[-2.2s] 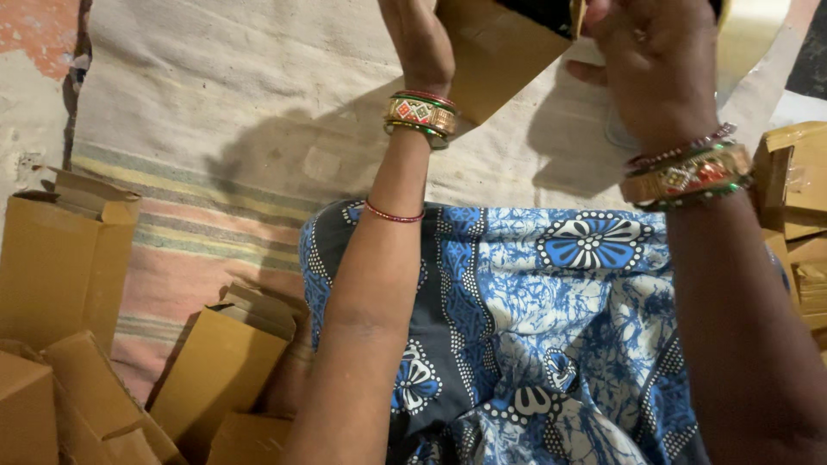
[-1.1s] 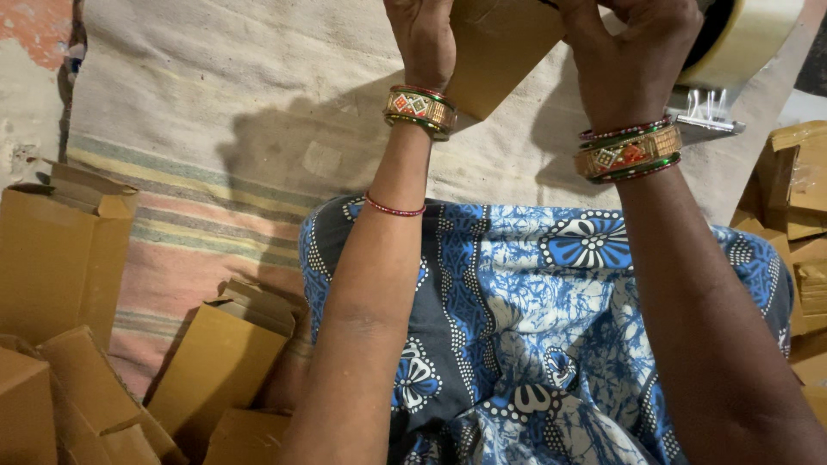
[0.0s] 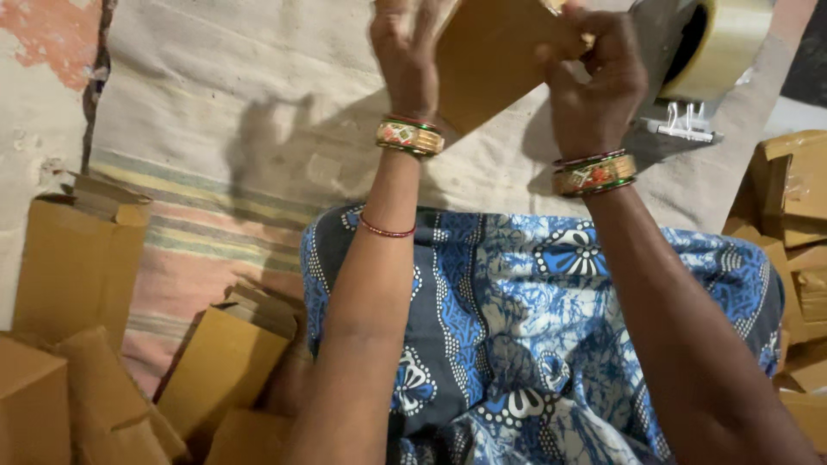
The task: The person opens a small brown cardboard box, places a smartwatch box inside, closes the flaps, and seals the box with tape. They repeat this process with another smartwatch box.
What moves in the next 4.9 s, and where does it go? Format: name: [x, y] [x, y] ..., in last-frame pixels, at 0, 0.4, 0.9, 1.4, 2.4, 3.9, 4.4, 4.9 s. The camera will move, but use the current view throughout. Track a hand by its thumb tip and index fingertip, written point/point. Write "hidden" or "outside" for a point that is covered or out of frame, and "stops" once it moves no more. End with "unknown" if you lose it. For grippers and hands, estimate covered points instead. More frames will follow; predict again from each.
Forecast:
small brown cardboard box: [495, 58] [471, 101] [454, 93] [454, 86] [486, 106] [525, 133] [484, 138] [481, 141]
strip of clear tape: hidden hidden hidden hidden [674, 152] [645, 167] [508, 102] [502, 92]
left hand: outside [400, 98]/[389, 125] [386, 72]/[381, 83] [408, 68]/[382, 73] [622, 132]/[689, 101] [533, 118]/[521, 62] [511, 119]/[513, 59] [499, 101]/[508, 67]
right hand: [545, 45]/[577, 24] [543, 127]/[563, 108] [519, 128]/[546, 68] [506, 127]/[541, 57] [672, 153]/[669, 166] [673, 159]/[687, 153] [530, 93]/[546, 97] [526, 95]/[575, 47]

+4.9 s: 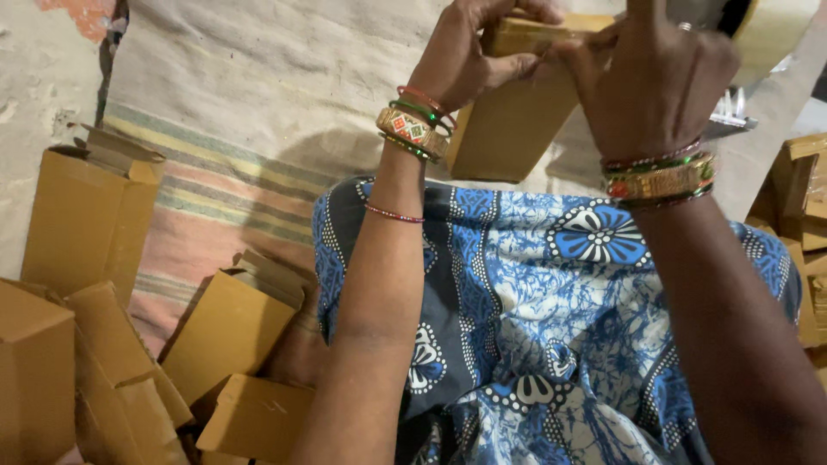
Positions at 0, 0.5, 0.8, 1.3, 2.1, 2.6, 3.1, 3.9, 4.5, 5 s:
small brown cardboard box: [517, 101] [531, 99] [525, 105] [526, 107] [523, 104] [527, 108] [537, 106] [502, 95] [486, 93] [492, 108]
left hand: [537, 61]/[551, 22] [548, 70]/[548, 22] [553, 92]/[538, 47] [548, 51]/[535, 40] [487, 20]/[511, 4] [519, 17]/[532, 30] [568, 71]/[543, 36] [396, 3]/[416, 0] [398, 2]/outside [376, 28]/[396, 31]
right hand: [568, 54]/outside [557, 89]/[594, 15] [536, 109]/[583, 45] [543, 68]/[570, 50] [571, 60]/[572, 32] [558, 62]/[563, 40] [595, 76]/[593, 61] [607, 81]/[607, 44] [525, 108]/[581, 51] [515, 177]/[571, 127]

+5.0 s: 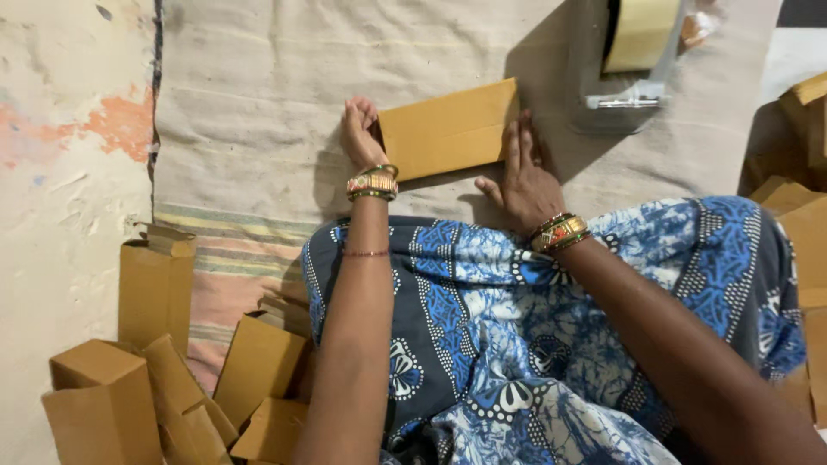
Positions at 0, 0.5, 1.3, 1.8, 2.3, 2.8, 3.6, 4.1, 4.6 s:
small brown cardboard box: [450, 129] [437, 117] [454, 137] [443, 138] [441, 118] [473, 125] [457, 117] [449, 123] [478, 138]
strip of clear tape: hidden hidden hidden hidden hidden hidden [640, 94] [587, 106] [519, 121]
left hand: [343, 96]/[362, 93] [330, 133]/[359, 117] [366, 148]/[367, 132] [388, 129]/[386, 139] [429, 128]/[398, 106] [478, 133]/[462, 112] [462, 113]/[440, 82] [440, 102]/[412, 75] [487, 130]/[481, 87]
right hand: [480, 181]/[519, 125] [531, 138]/[537, 114] [522, 140]/[530, 113] [484, 153]/[514, 106] [499, 173]/[504, 139] [627, 100]/[671, 78] [643, 102]/[653, 106] [655, 136]/[654, 141] [541, 117]/[548, 107]

